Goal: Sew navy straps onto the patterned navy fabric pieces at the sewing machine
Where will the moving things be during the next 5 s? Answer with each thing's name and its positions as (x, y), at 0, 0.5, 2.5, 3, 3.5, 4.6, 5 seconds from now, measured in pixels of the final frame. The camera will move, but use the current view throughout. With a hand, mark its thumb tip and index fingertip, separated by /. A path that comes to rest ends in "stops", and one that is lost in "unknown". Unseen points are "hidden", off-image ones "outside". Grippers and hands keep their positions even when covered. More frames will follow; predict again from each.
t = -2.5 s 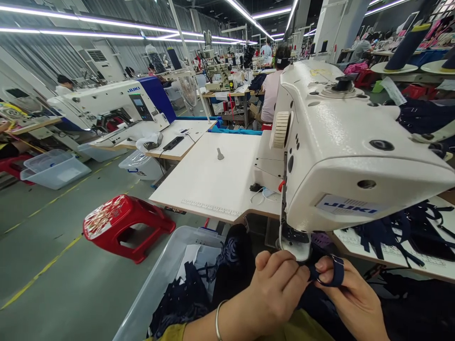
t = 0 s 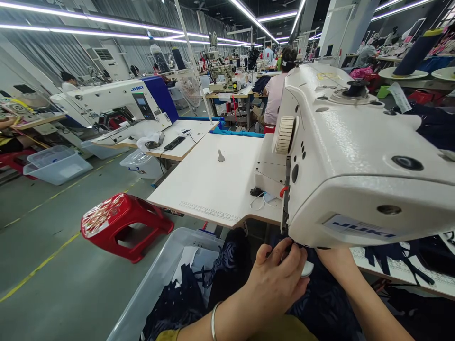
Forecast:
patterned navy fabric piece: (321, 301) (321, 300) (302, 283) (305, 298) (311, 292) (316, 298) (322, 297)
left hand: (307, 275)/(306, 252) (307, 275)/(306, 251) (281, 289)/(281, 278) (297, 304)/(288, 290) (316, 334)/(300, 279) (293, 270)/(302, 254) (295, 266)/(303, 249)

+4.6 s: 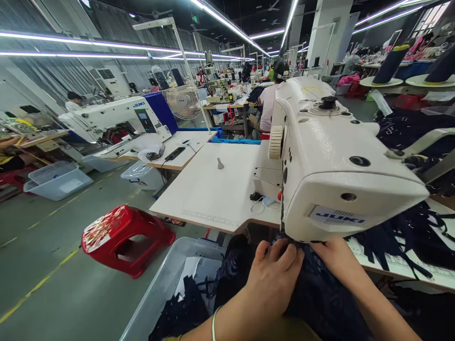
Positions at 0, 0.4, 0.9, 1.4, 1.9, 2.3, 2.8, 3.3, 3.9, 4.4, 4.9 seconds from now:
patterned navy fabric piece: (316, 294) (322, 292) (324, 292) (319, 290) (323, 290) (320, 291) (318, 289) (316, 289) (310, 272) (313, 275) (324, 309)
left hand: (293, 268)/(301, 252) (295, 264)/(302, 247) (297, 264)/(302, 247) (292, 261)/(297, 245) (318, 284)/(304, 249) (299, 274)/(307, 254) (300, 273)/(303, 252) (300, 274)/(303, 251) (293, 270)/(297, 247) (292, 265)/(298, 247) (329, 312)/(322, 304)
right hand: (306, 236)/(301, 236) (305, 231)/(298, 227) (305, 232)/(298, 221) (306, 234)/(298, 229) (307, 234)/(299, 229) (309, 239)/(305, 237) (308, 235)/(307, 244) (308, 236)/(302, 235) (314, 230)/(304, 230) (323, 254)/(308, 259) (332, 310)/(321, 310)

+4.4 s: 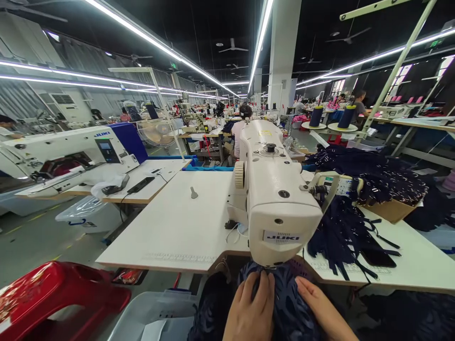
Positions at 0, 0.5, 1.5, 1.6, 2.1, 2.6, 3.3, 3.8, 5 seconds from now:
patterned navy fabric piece: (288, 305) outside (301, 330) (299, 332) (299, 332) (279, 332) (284, 335) (285, 333) (299, 327)
navy strap: hidden hidden (367, 225) (350, 225) (445, 251) (279, 276) (278, 273) (278, 274) hidden
left hand: (267, 299)/(271, 276) outside/(298, 339) (280, 301)/(279, 285) (278, 301)/(278, 284) (276, 299)/(280, 288) (269, 303)/(276, 292) (275, 304)/(282, 292) (277, 304)/(283, 292) (286, 298)/(278, 274)
right hand: (295, 279)/(284, 288) (303, 340)/outside (363, 225)/(356, 227) (342, 214)/(342, 216) outside/(447, 241) (279, 271)/(286, 278) (279, 266)/(279, 260) (280, 266)/(278, 258) (276, 255)/(272, 251)

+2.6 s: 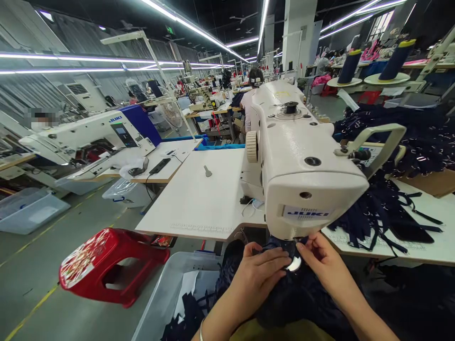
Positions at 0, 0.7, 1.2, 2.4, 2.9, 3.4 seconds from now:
patterned navy fabric piece: (295, 294) (300, 296) (301, 294) (315, 289) (315, 284) (310, 283)
left hand: (285, 270)/(292, 260) (292, 271)/(298, 261) (293, 270)/(299, 260) (303, 265)/(295, 245) (302, 268)/(291, 245) (304, 275)/(292, 246)
right hand: (295, 242)/(303, 248) (295, 237)/(295, 232) (297, 238)/(294, 230) (292, 227)/(287, 223) (291, 228)/(289, 232) (290, 229)/(284, 225)

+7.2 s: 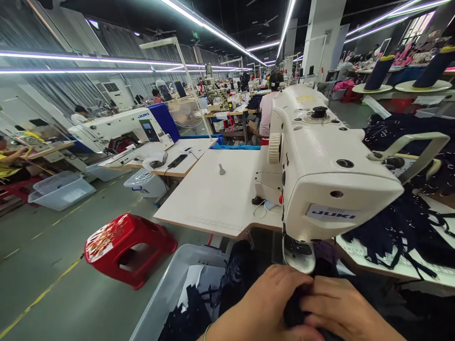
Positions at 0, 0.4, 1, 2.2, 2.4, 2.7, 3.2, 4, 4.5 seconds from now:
patterned navy fabric piece: (299, 308) (317, 296) (320, 293) (340, 286) (342, 289) (325, 287) (317, 298) (318, 295) (316, 293)
navy strap: hidden hidden hidden (362, 260) (361, 259) (375, 283) (310, 250) stops
left hand: (325, 332)/(309, 282) (310, 284)/(310, 263) (311, 274)/(310, 254) (339, 310)/(313, 257) (345, 313)/(315, 259) (298, 282)/(293, 257) (293, 274)/(304, 261) (289, 270)/(303, 258) (290, 267)/(303, 256)
right hand: (305, 302)/(301, 303) (307, 247)/(313, 249) (313, 242)/(315, 242) (378, 265)/(374, 262) (396, 272)/(381, 261) (375, 266)/(365, 266) (313, 251)/(316, 248) (311, 249)/(302, 247) (312, 247)/(305, 248)

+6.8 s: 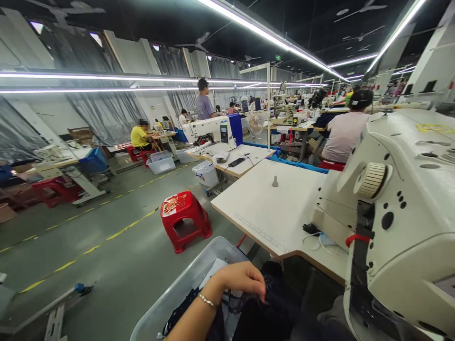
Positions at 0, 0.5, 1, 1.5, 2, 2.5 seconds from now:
navy strap: (274, 305) (314, 321) outside outside outside outside
left hand: (267, 297)/(260, 303) (237, 239)/(234, 244) (357, 325)/(350, 332) outside outside outside

